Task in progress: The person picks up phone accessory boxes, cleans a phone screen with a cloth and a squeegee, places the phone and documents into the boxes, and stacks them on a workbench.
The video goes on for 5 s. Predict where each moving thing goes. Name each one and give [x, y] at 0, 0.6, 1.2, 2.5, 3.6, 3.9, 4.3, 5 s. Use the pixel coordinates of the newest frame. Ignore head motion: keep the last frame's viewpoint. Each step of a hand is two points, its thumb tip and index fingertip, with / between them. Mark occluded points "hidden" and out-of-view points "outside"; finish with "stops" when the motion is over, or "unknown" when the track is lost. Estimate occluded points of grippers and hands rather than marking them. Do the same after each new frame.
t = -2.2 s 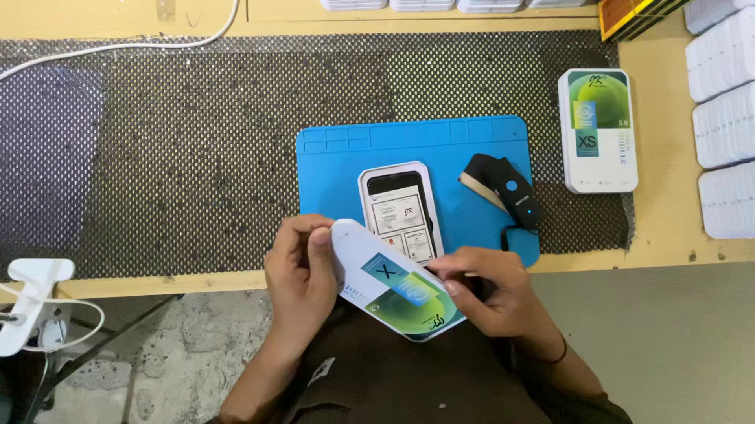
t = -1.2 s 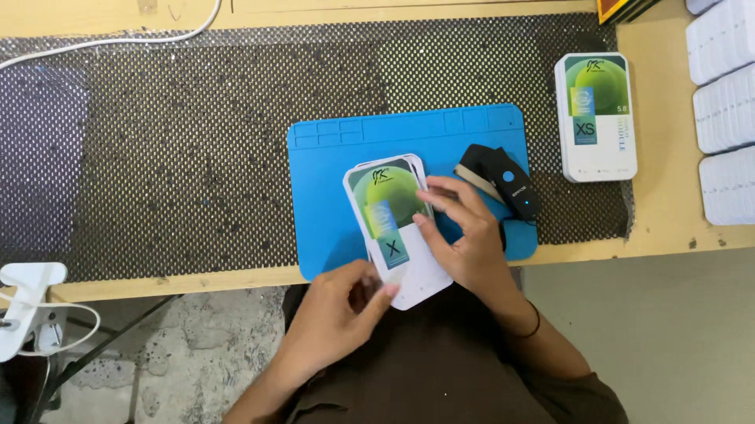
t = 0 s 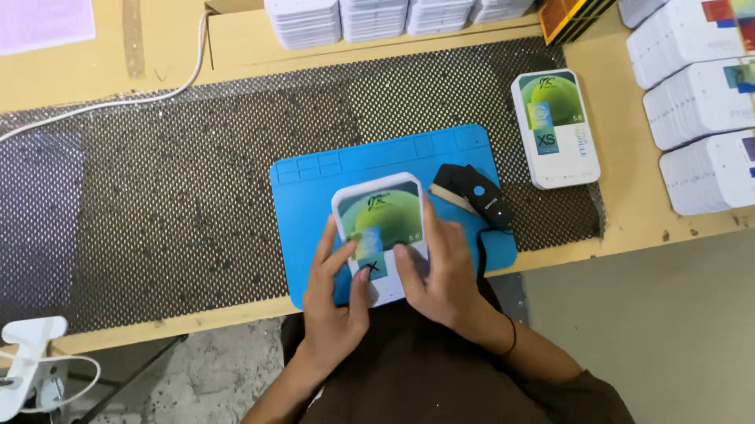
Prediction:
green and white X box lid: [381, 239] [412, 234] [553, 112] [571, 125] stops
white box base with screen and cards: [381, 239] [458, 235] hidden hidden hidden hidden hidden hidden
banded stack of red and white boxes: hidden outside outside outside outside outside outside [327, 194]
left hand: [363, 274]/[355, 242] [377, 274]/[390, 230] [433, 258]/[446, 223] [431, 271]/[442, 240] outside outside outside [308, 149]/[284, 151]
right hand: [396, 247]/[421, 196] [385, 285]/[470, 212] [527, 130]/[600, 79] [404, 265]/[399, 223] [390, 261]/[387, 237] [389, 262]/[387, 238] [389, 261]/[386, 237] [447, 230]/[451, 166]

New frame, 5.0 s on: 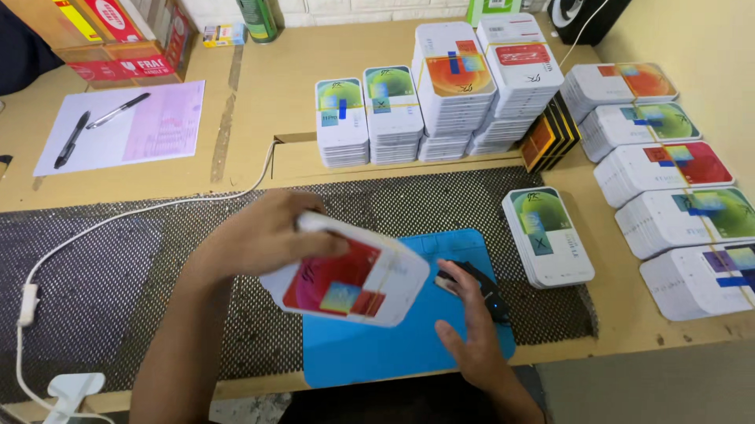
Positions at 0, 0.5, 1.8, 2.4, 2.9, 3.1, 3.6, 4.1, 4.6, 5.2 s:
banded stack of red and white boxes: [348, 274] [414, 285] [366, 241] [291, 123] [292, 130] stops
stack of green and white X boxes: [394, 115] [394, 115] [394, 115] [394, 115] [394, 115] [394, 115] [397, 106] [374, 147] [394, 288] [400, 286]
green and white X box lid: [393, 102] [393, 102] [393, 102] [393, 102] [393, 102] [393, 102] [394, 97] [360, 143] [392, 287] [395, 286]
yellow rubber band: [394, 106] [394, 106] [394, 106] [394, 106] [394, 106] [394, 106] [398, 101] [361, 144] [392, 298] [395, 298]
left hand: [337, 244]/[319, 245] [424, 311]/[420, 238] [361, 277]/[330, 234] [284, 117]/[273, 140] [287, 120]/[275, 147] [306, 101]/[285, 99] [399, 140]/[392, 105] [336, 191]/[336, 159] [379, 351]/[382, 312] [387, 352]/[388, 311]
right hand: [441, 315]/[445, 264] [401, 327]/[413, 269] [405, 329]/[421, 269] [402, 328]/[397, 297] [398, 329]/[390, 303] [397, 329]/[389, 304] [397, 319]/[383, 307] [407, 328]/[399, 289] [423, 309]/[424, 270] [517, 259]/[554, 228]

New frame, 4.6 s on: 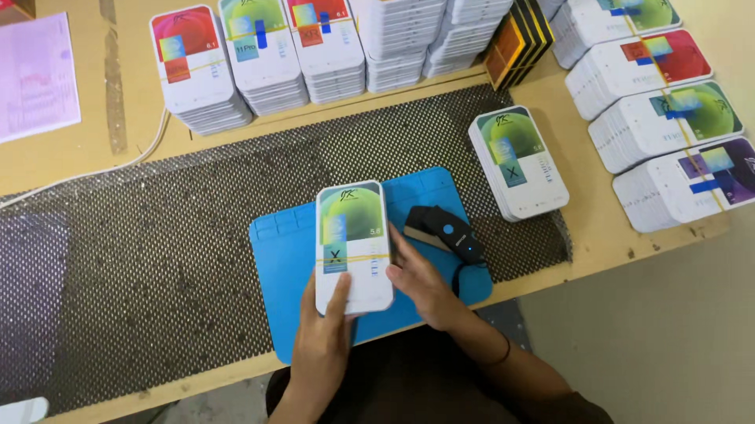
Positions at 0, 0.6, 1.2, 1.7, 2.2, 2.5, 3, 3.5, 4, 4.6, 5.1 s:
green and white X box lid: [521, 160] [518, 158] [549, 151] [528, 153] [557, 142] [561, 144] [560, 150] stops
stack of green and white X boxes: [354, 251] [359, 246] [357, 244] [357, 245] [354, 244] [353, 244] [357, 243] [345, 254] [331, 281] [365, 345] [296, 257]
green and white X box lid: [353, 247] [358, 244] [357, 241] [357, 242] [354, 242] [353, 243] [356, 240] [345, 252] [330, 282] [363, 349] [295, 258]
yellow rubber band: [354, 259] [358, 257] [357, 252] [356, 253] [353, 254] [350, 255] [356, 253] [351, 264] [345, 298] [483, 192] [366, 243]
left hand: [350, 313]/[345, 277] [359, 312]/[353, 273] [359, 309]/[352, 270] [358, 310]/[350, 269] [358, 309]/[348, 271] [358, 307]/[344, 269] [359, 309]/[349, 268] [349, 294]/[312, 249] [350, 322]/[322, 271] [336, 390]/[345, 309] [317, 296]/[293, 261]
right hand: [389, 269]/[387, 220] [486, 195]/[526, 153] [541, 177]/[559, 147] [533, 181]/[542, 150] [548, 173]/[564, 138] [553, 170]/[560, 146] [486, 221]/[492, 187] [367, 296]/[372, 252] [382, 286]/[382, 279] [481, 200]/[477, 207] [379, 260]/[367, 248]

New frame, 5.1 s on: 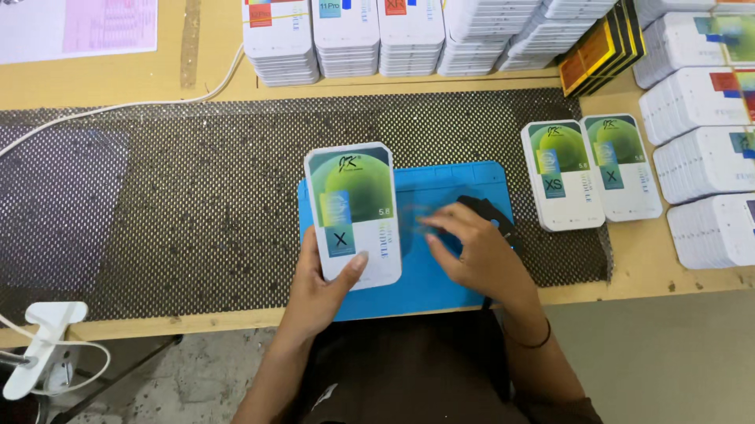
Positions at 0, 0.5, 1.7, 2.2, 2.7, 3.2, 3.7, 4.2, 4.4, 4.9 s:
stack of green and white X boxes: [352, 217] [326, 214] [350, 229] [405, 227] [359, 159] [345, 148] [342, 135] stops
green and white X box lid: [353, 217] [328, 216] [351, 234] [369, 227] [281, 167] [282, 157] [279, 141] [293, 246] [360, 267] [377, 249]
yellow rubber band: [413, 219] [410, 229] [430, 123] stops
left hand: [365, 258]/[345, 220] [348, 253]/[325, 226] [357, 274]/[345, 241] [368, 250]/[362, 226] [281, 184]/[257, 166] [298, 176]/[238, 145] [318, 191]/[267, 149] [324, 303]/[274, 261] [401, 326]/[343, 283] [420, 310]/[365, 256]
right hand: [428, 237]/[417, 223] [416, 228]/[416, 221] [405, 255]/[406, 193] [417, 248]/[425, 208] [374, 176]/[392, 140] [363, 164]/[380, 138] [352, 185]/[358, 152] [400, 259]/[402, 220] [414, 286]/[410, 264] [435, 293]/[424, 291]

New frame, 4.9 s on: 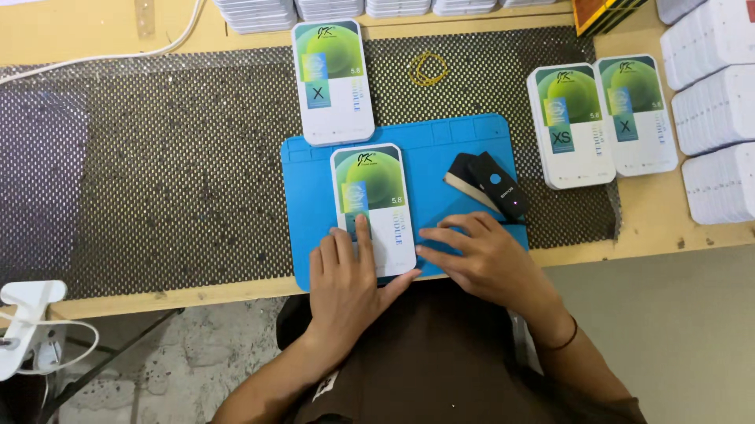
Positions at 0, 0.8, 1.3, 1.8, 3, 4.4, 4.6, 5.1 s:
green and white X box lid: [373, 211] [358, 211] [300, 217] [291, 220] stops
white box base with black foam and leaflet: hidden [387, 209] [373, 211] [370, 213] [403, 220] [397, 84] stops
black phone screen: hidden [378, 210] [378, 210] [359, 212] [291, 202] [240, 225] [212, 251] [387, 224]
left hand: [420, 273]/[360, 219] [409, 267]/[346, 224] [276, 261]/[260, 238] [380, 241]/[342, 216] [324, 252]/[272, 210] [301, 252]/[250, 224] [289, 270]/[235, 249] [395, 263]/[372, 215]
right hand: [435, 256]/[425, 254] [424, 262]/[427, 259] [390, 281]/[399, 227] [388, 284]/[391, 220] [415, 288]/[412, 271] [356, 230]/[363, 208] [314, 280]/[329, 247] [449, 179]/[441, 140]

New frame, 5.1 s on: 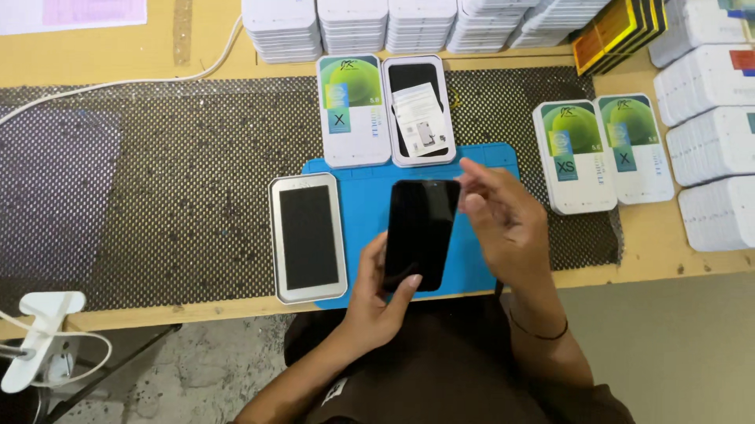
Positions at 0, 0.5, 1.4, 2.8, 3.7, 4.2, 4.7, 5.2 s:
black phone screen: [421, 236] [426, 230] [405, 216] [413, 224] [410, 221] [422, 231] [442, 261] [426, 253]
clear protective film: hidden [429, 227] [472, 268] [464, 271] [463, 273] [475, 304] [488, 369] [487, 364]
left hand: [415, 278]/[393, 231] [425, 284]/[393, 214] [418, 276]/[370, 211] [412, 282]/[370, 216] [413, 281]/[367, 214] [430, 307]/[380, 221] [439, 359]/[370, 258] [437, 346]/[363, 255]
right hand: [472, 198]/[464, 162] [444, 172]/[444, 169] [532, 260]/[532, 252] [513, 252]/[509, 249] [513, 252]/[510, 247] [515, 306]/[525, 286] [544, 344]/[545, 336] [552, 335]/[545, 329]

